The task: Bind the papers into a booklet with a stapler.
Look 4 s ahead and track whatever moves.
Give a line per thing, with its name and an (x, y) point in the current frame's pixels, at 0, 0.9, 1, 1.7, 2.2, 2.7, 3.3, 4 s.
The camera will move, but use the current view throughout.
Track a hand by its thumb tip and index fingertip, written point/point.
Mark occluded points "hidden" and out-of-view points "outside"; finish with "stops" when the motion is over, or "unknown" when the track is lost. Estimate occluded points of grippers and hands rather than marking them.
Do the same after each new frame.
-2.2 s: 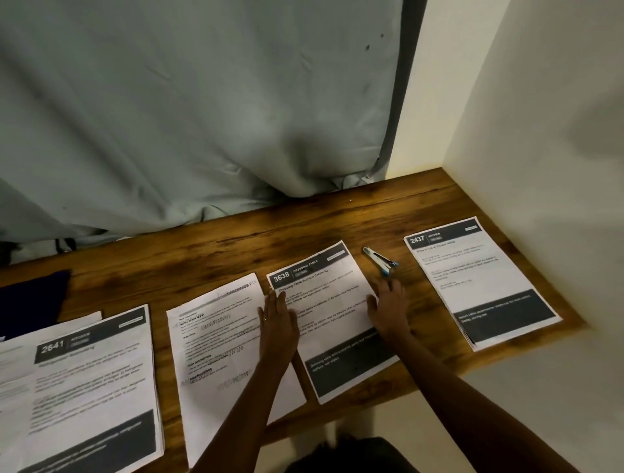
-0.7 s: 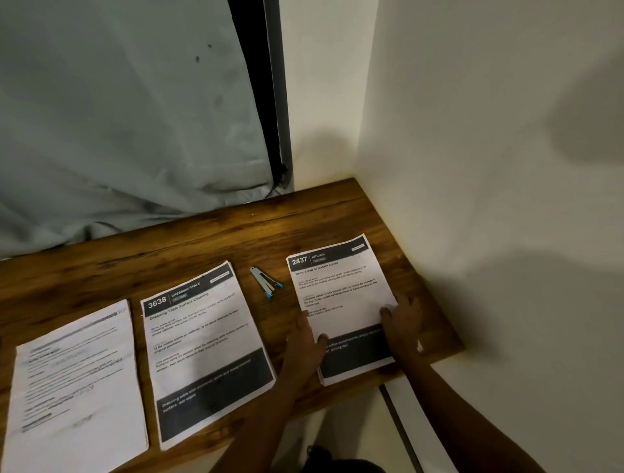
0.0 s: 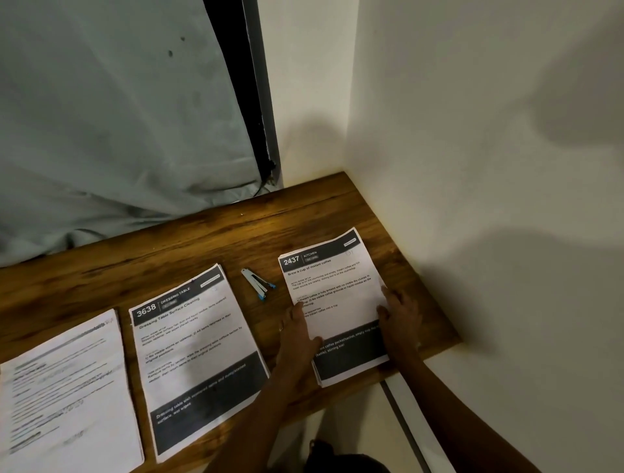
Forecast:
left hand: (322, 336)/(301, 302) (343, 302)/(314, 269) stops
right hand: (380, 306)/(387, 288) (377, 303)/(385, 280) (378, 303)/(386, 281) (364, 286)/(361, 271) (364, 287)/(362, 271) (363, 286)/(361, 271) (365, 286)/(369, 266) (366, 285)/(365, 269)

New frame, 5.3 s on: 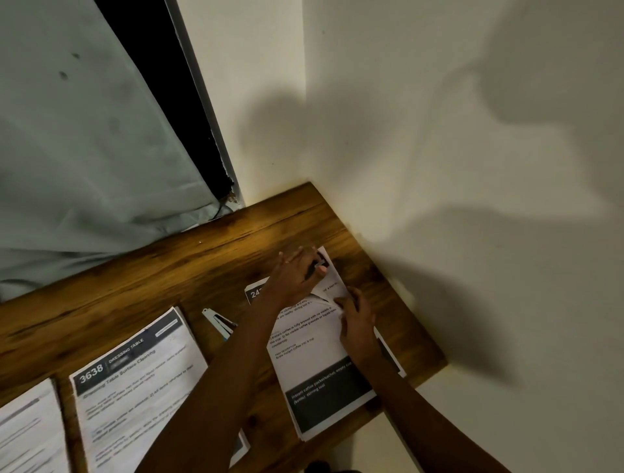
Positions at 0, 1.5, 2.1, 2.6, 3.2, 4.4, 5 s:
paper set headed 2437: (318, 340) (316, 343) (316, 340) (314, 338) (299, 262) (300, 289) (323, 334)
left hand: (324, 267)/(318, 254) (304, 261)/(309, 272) (291, 314)/(265, 311) (272, 317)/(264, 314) (243, 259)/(239, 252) (234, 238)/(245, 236) (233, 279)/(242, 265)
right hand: (335, 318)/(340, 295) (342, 314)/(345, 292) (343, 314)/(349, 288) (340, 311)/(350, 291) (347, 252)/(346, 238) (354, 225)/(350, 211) (347, 229)/(339, 224)

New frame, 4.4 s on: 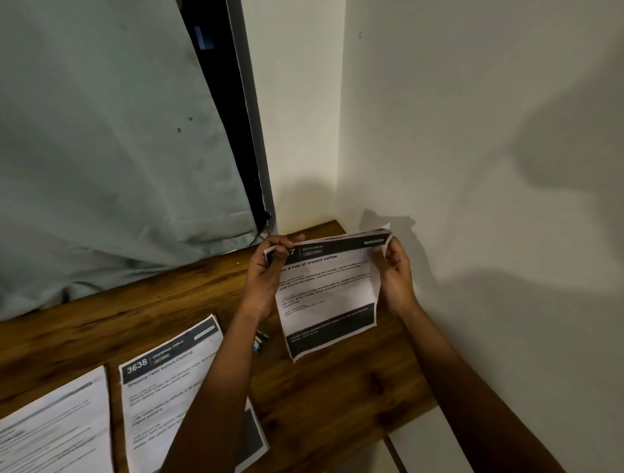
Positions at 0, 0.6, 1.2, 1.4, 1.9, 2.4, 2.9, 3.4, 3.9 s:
paper set headed 2437: (329, 293) (344, 341) (330, 399) (324, 400) (323, 397) (333, 397) (331, 397) (331, 397) (327, 391)
small blue and silver stapler: (259, 339) (259, 339) (259, 339) (247, 331) (258, 307) (270, 320) (269, 324) (269, 326) (309, 280)
left hand: (287, 241)/(293, 243) (274, 284)/(282, 273) (256, 353)/(256, 345) (251, 356)/(252, 350) (253, 354)/(252, 352) (262, 345)/(259, 340) (268, 344)/(261, 337) (271, 346)/(266, 345) (261, 342)/(259, 344)
right hand: (374, 248)/(371, 238) (368, 253)/(362, 250) (306, 299)/(304, 292) (248, 326)/(256, 321) (258, 311)/(259, 306) (270, 323)/(265, 306) (270, 329)/(264, 318) (269, 330)/(264, 315) (311, 287)/(309, 277)

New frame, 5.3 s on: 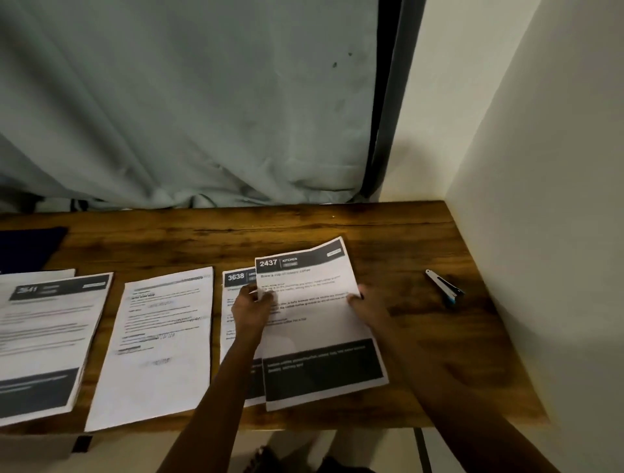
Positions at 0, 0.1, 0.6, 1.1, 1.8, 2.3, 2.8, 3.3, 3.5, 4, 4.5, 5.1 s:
paper set headed 2437: (314, 322) (298, 325) (279, 335) (263, 313) (177, 351) (177, 352) (108, 335) (67, 356) (63, 358) (4, 345) (15, 352) (50, 251)
paper set headed 3638: (239, 336) (239, 336) (266, 330) (244, 312) hidden hidden hidden hidden hidden hidden hidden hidden
paper set headed 2641: (41, 343) (41, 343) (41, 343) (41, 343) (41, 343) (41, 343) (41, 343) (61, 347) (61, 347) hidden hidden hidden
white paper set with QR code: (8, 297) (8, 297) (8, 297) (8, 297) (8, 297) (8, 297) (8, 297) (8, 297) (8, 297) (9, 335) (20, 342) hidden
left hand: (272, 291)/(263, 285) (259, 301)/(247, 290) (246, 316)/(232, 303) (215, 289)/(215, 289) (139, 333)/(123, 322) (139, 334)/(136, 324) (51, 298)/(41, 301) (11, 332)/outside (13, 330)/outside outside outside outside
right hand: (350, 293)/(350, 290) (333, 297)/(333, 297) (301, 309)/(313, 303) (281, 278)/(285, 274) (192, 322)/(217, 306) (193, 316)/(198, 310) (135, 299)/(147, 289) (85, 321)/(109, 308) (82, 321)/(103, 312) (33, 310)/(38, 306) (40, 320)/(66, 307) (72, 237)/(91, 228)

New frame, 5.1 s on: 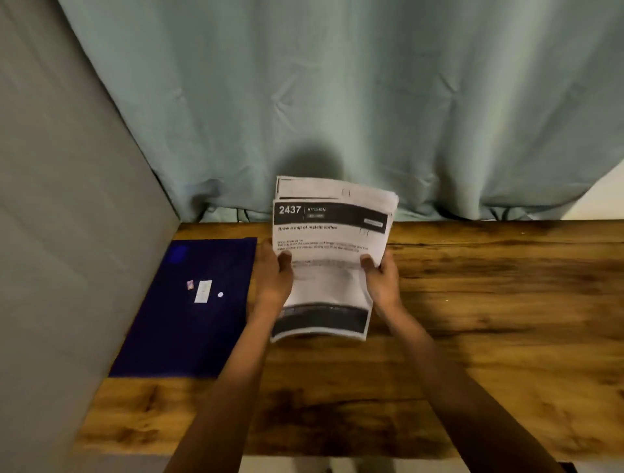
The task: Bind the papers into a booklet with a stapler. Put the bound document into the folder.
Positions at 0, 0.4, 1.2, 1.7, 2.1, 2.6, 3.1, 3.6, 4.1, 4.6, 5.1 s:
paper set headed 2437: (328, 265) (351, 259) (369, 314) (369, 314) (369, 314) (369, 314) (369, 314) (369, 314) (379, 320) (392, 302) (339, 284)
purple plastic snap folder: (190, 304) (190, 304) (190, 304) (201, 319) (218, 339) (218, 339) (212, 335) stops
left hand: (284, 251)/(278, 246) (314, 256)/(302, 252) (296, 296)/(287, 279) (232, 332)/(220, 321) (222, 344)/(223, 326) (224, 343)/(221, 321) (261, 323)/(258, 304) (299, 343)/(295, 319) (300, 341)/(295, 319) (290, 339)/(294, 317) (296, 345)/(284, 324)
right hand: (362, 252)/(368, 243) (392, 265)/(397, 259) (400, 301)/(417, 290) (261, 323)/(264, 302) (250, 340)/(265, 316) (251, 322)/(259, 310) (296, 322)/(303, 314) (363, 313)/(391, 301) (395, 331)/(438, 322) (420, 300)/(425, 295) (362, 285)/(371, 278)

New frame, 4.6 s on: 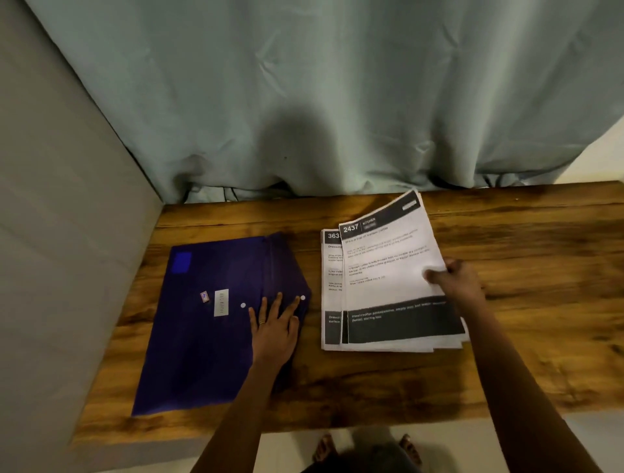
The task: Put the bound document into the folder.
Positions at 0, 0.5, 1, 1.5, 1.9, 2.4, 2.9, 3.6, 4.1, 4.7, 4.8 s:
paper set headed 2437: (395, 273) (339, 258) (322, 264) (306, 287) (300, 288) (295, 295) (271, 293) (221, 306) (213, 313) stops
paper set headed 3638: (334, 291) (334, 291) (334, 291) (334, 291) (334, 291) (334, 291) (334, 291) (334, 291) (334, 291) (334, 291) (371, 288)
left hand: (293, 316)/(296, 293) (299, 321)/(285, 302) (263, 317)/(247, 303) (254, 312)/(253, 313) (247, 315)/(240, 305) (246, 312)/(243, 308) (253, 303)/(250, 305) (255, 310)/(248, 298) (256, 308)/(252, 301) (297, 315)/(283, 298) (298, 316)/(282, 299)
right hand: (425, 270)/(429, 264) (364, 258)/(372, 250) (347, 268)/(357, 255) (331, 282)/(335, 266) (329, 274)/(333, 256) (325, 275)/(324, 259) (293, 285)/(298, 271) (273, 302)/(263, 302) (268, 304)/(260, 299) (387, 285)/(417, 281) (392, 294)/(421, 289)

